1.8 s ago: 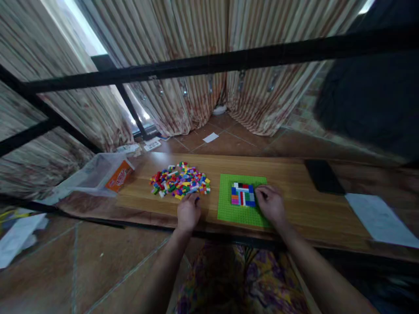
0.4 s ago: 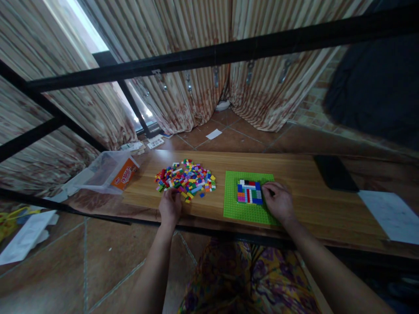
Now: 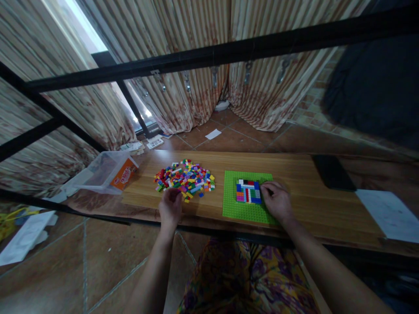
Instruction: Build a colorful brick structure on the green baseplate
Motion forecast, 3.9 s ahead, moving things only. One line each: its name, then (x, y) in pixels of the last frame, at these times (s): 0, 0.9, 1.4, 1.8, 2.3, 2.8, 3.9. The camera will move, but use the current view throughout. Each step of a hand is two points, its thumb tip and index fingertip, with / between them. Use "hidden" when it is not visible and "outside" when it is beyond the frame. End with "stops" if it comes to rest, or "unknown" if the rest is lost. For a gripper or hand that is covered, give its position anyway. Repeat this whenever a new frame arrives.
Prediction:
small magenta brick: hidden (220, 210) (226, 216) (225, 214) hidden hidden hidden
left hand: (181, 193)/(178, 191) (225, 215)/(221, 208) (230, 215)/(229, 217) (226, 212)/(225, 214) (213, 194)/(210, 202) unknown
right hand: (262, 187)/(259, 190) (228, 211)/(225, 211) (230, 214)/(228, 216) (231, 212)/(228, 216) (211, 196)/(209, 197) (213, 192)/(210, 193) (220, 209)/(214, 207)

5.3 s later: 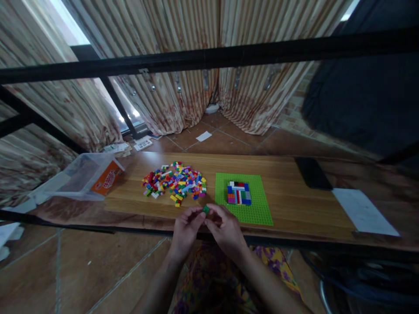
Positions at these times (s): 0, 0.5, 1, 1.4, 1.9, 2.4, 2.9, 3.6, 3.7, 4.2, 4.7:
dark green brick: (206, 209) (219, 218) (202, 209) (197, 202) stops
small yellow, green and red brick cluster: hidden hidden hidden hidden hidden hidden hidden hidden hidden (203, 199) (209, 211)
left hand: (206, 213)/(204, 210) (216, 217)/(219, 217) (180, 211)/(178, 207) (178, 206)/(173, 202) (175, 197)/(177, 190) (182, 197)/(185, 193) (185, 192)/(184, 192) (185, 193)/(186, 193) (185, 193)/(185, 193) (202, 202)/(200, 198) (208, 211)/(207, 214)
right hand: (207, 219)/(205, 206) (220, 223)/(215, 216) (205, 211)/(202, 209) (202, 205)/(199, 201) (203, 212)/(200, 212) (206, 215)/(203, 215) (208, 217)/(204, 219) (210, 218)/(205, 220) (210, 218)/(205, 219) (207, 203)/(205, 197) (208, 213)/(206, 213)

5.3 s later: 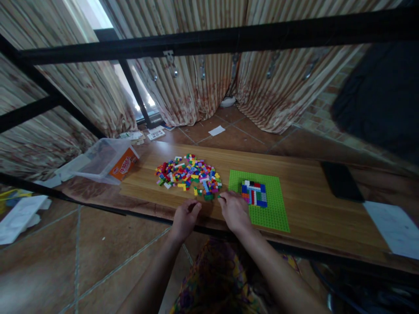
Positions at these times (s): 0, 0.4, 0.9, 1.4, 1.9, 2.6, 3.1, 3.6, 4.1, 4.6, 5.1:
dark green brick: (208, 197) (203, 196) (198, 189) stops
small lime green brick: hidden hidden hidden hidden hidden (224, 193) (246, 198) (269, 195) (266, 181) (253, 181) (253, 182)
left hand: (202, 204)/(201, 209) (200, 199)/(200, 202) (193, 195)/(193, 198) (195, 196)/(194, 197) (206, 198)/(210, 197) (221, 195)/(221, 187) (236, 198)/(236, 195) (233, 200)/(230, 197) (224, 200)/(225, 197) stops
right hand: (220, 199)/(217, 201) (212, 195)/(207, 193) (220, 185)/(215, 180) (215, 184)/(214, 183) (214, 182)/(212, 182) (225, 191)/(223, 192) (250, 202)/(248, 199) (272, 200)/(268, 196) (269, 181)/(264, 181) (257, 180)/(253, 183) (256, 181)/(252, 183)

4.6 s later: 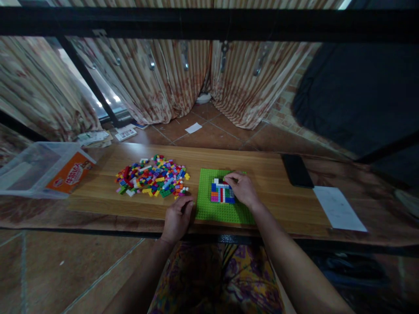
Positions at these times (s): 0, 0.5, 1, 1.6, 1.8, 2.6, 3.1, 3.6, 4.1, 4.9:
small lime green brick: (223, 180) (223, 180) (232, 181) (220, 210) (222, 209) (224, 182) stops
left hand: (192, 203)/(195, 200) (193, 203)/(195, 200) (193, 205)/(194, 201) (221, 212)/(220, 208) (222, 212)/(223, 207) (188, 207)/(189, 205) (188, 207)/(190, 206) (183, 207)/(184, 206) (175, 202)/(175, 197) (176, 192)/(179, 187)
right hand: (225, 178)/(223, 181) (225, 179)/(222, 182) (233, 182)/(231, 178) (224, 214)/(220, 210) (225, 212)/(222, 210) (227, 183)/(226, 184) (225, 183)/(224, 179) (228, 180)/(228, 177) (258, 188)/(257, 187) (257, 188)/(255, 187)

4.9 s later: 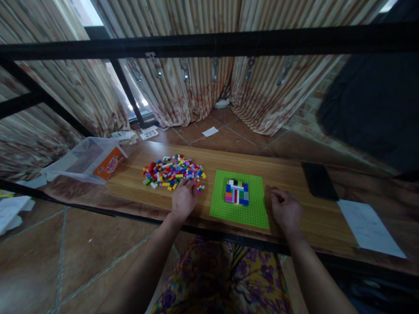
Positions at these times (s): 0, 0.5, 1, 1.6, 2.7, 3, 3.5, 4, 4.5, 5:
small tan brick: hidden hidden hidden (205, 186) (228, 180) (228, 180) (228, 184) hidden hidden hidden
left hand: (194, 188)/(197, 184) (186, 189)/(190, 184) (187, 192)/(191, 188) (205, 189)/(207, 185) (226, 180)/(231, 180) (228, 181)/(230, 180) (231, 181)/(231, 179) (231, 180)/(232, 179) (161, 189)/(161, 185) (143, 182)/(140, 175)
right hand: (274, 193)/(271, 193) (273, 193)/(270, 193) (274, 193)/(270, 193) (273, 193)/(270, 193) (273, 192)/(270, 192) (273, 192)/(269, 192) (273, 193)/(269, 192) (272, 193)/(268, 192) (271, 189)/(267, 188) (202, 195)/(198, 194)

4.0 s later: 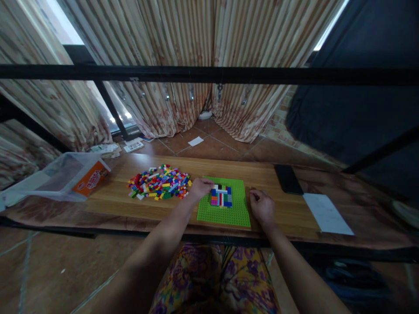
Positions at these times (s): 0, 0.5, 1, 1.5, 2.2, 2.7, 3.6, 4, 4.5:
small salmon brick: hidden hidden hidden hidden hidden hidden (190, 185) (235, 189) (229, 187)
left hand: (216, 185)/(216, 184) (148, 200)/(148, 197) (129, 195)/(126, 189) (128, 193)/(127, 189) (130, 190)/(132, 188) stops
right hand: (252, 194)/(249, 194) (250, 191)/(247, 189) (189, 202)/(186, 201) (187, 200)/(184, 199) (186, 199)/(183, 197) (191, 194)/(187, 196) (191, 187)/(188, 186) (231, 192)/(234, 188) (228, 189)/(227, 186)

